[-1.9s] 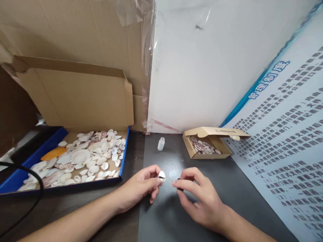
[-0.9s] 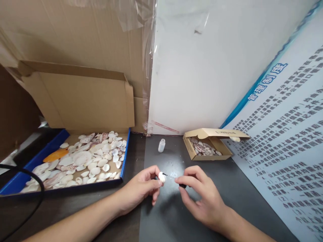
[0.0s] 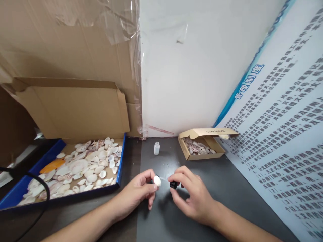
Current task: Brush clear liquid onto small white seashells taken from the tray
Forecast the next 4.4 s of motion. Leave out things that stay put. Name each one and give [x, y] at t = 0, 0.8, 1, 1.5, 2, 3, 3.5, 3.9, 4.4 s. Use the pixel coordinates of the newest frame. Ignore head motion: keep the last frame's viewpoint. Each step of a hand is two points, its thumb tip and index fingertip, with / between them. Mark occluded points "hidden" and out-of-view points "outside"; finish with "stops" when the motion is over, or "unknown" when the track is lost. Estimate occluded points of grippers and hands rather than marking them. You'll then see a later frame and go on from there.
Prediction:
small white seashell: [157, 181] [157, 179] [157, 179] [154, 175] [153, 173] [152, 174] [152, 175] [153, 177] [155, 177]
small brush with black cap handle: [170, 182] [173, 180] [173, 178] [171, 177] [169, 179] [168, 173] stops
left hand: [160, 186]/[155, 185] [159, 185]/[155, 183] [159, 185]/[155, 184] [157, 180]/[153, 179] [155, 178]/[152, 177] [156, 179]/[152, 178] [157, 182]/[154, 181] [157, 181]/[153, 181] [158, 180]/[157, 174]
right hand: [175, 186]/[169, 182] [177, 187]/[171, 182] [178, 186]/[172, 182] [176, 185]/[170, 181] [175, 186]/[169, 184] [174, 179]/[169, 175] [176, 176]/[170, 170] [175, 177]/[170, 173] [174, 177]/[168, 174]

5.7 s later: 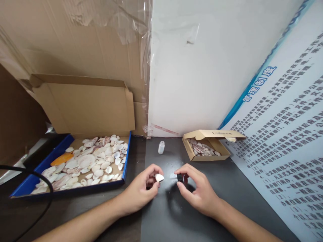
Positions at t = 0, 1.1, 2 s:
small white seashell: [159, 177] [159, 180] [170, 200]
left hand: [164, 184]/[162, 179] [164, 185]/[160, 181] [172, 211]/[172, 199]
right hand: [180, 182]/[176, 177] [181, 179]/[178, 176] [174, 184]/[174, 181]

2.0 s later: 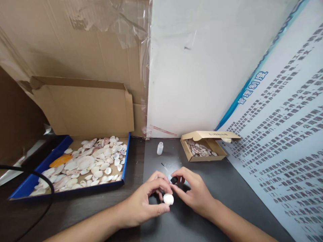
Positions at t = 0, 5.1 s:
small brush with black cap handle: [171, 177] [159, 169]
left hand: [170, 210]/[171, 198] [166, 198]/[167, 194]

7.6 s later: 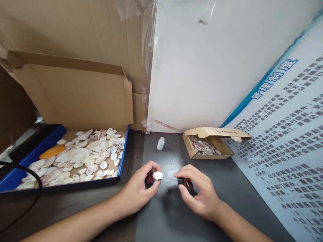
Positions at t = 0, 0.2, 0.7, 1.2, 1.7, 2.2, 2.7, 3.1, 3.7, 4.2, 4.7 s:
small brush with black cap handle: [175, 180] [179, 174] [174, 179] [174, 177] [178, 176] [178, 174] [176, 175] [177, 179] [176, 178] stops

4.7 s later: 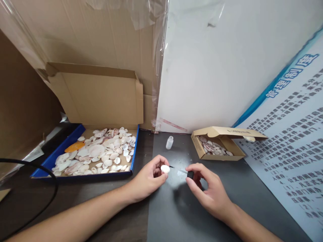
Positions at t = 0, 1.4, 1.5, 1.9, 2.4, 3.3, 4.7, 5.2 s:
small brush with black cap handle: [185, 173] [183, 171] [182, 173] [181, 171] [181, 165] [180, 169] [181, 167] [178, 166]
left hand: [173, 174]/[167, 169] [173, 177]/[167, 170] [173, 176]/[167, 170] [172, 174]/[166, 168] [172, 171]/[165, 167] [172, 170]/[166, 166] [171, 168]/[168, 165] [170, 167]/[163, 167]
right hand: [188, 180]/[186, 175] [189, 176]/[184, 171] [187, 177]/[184, 172] [186, 174]/[181, 170] [185, 168]/[184, 164] [182, 172]/[182, 166] stops

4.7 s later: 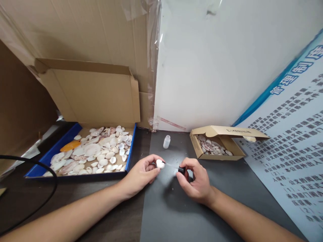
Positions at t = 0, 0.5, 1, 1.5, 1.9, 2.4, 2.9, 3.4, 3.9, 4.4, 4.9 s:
left hand: [166, 169]/[164, 165] [165, 167]/[159, 167] [166, 168]/[159, 168] [165, 168]/[159, 168] [165, 168]/[160, 169] [166, 169]/[158, 171] [167, 170]/[158, 172] [165, 168]/[159, 171] [163, 168]/[158, 168] [164, 164]/[161, 161] [163, 164]/[159, 161]
right hand: [178, 172]/[179, 169] [177, 172]/[177, 169] [177, 172]/[178, 168] [178, 170]/[176, 165] [179, 169]/[178, 164] [178, 169]/[178, 163] [178, 168]/[178, 163] [179, 168]/[176, 162] [177, 171]/[175, 166] [176, 169]/[175, 165] [175, 169]/[173, 164]

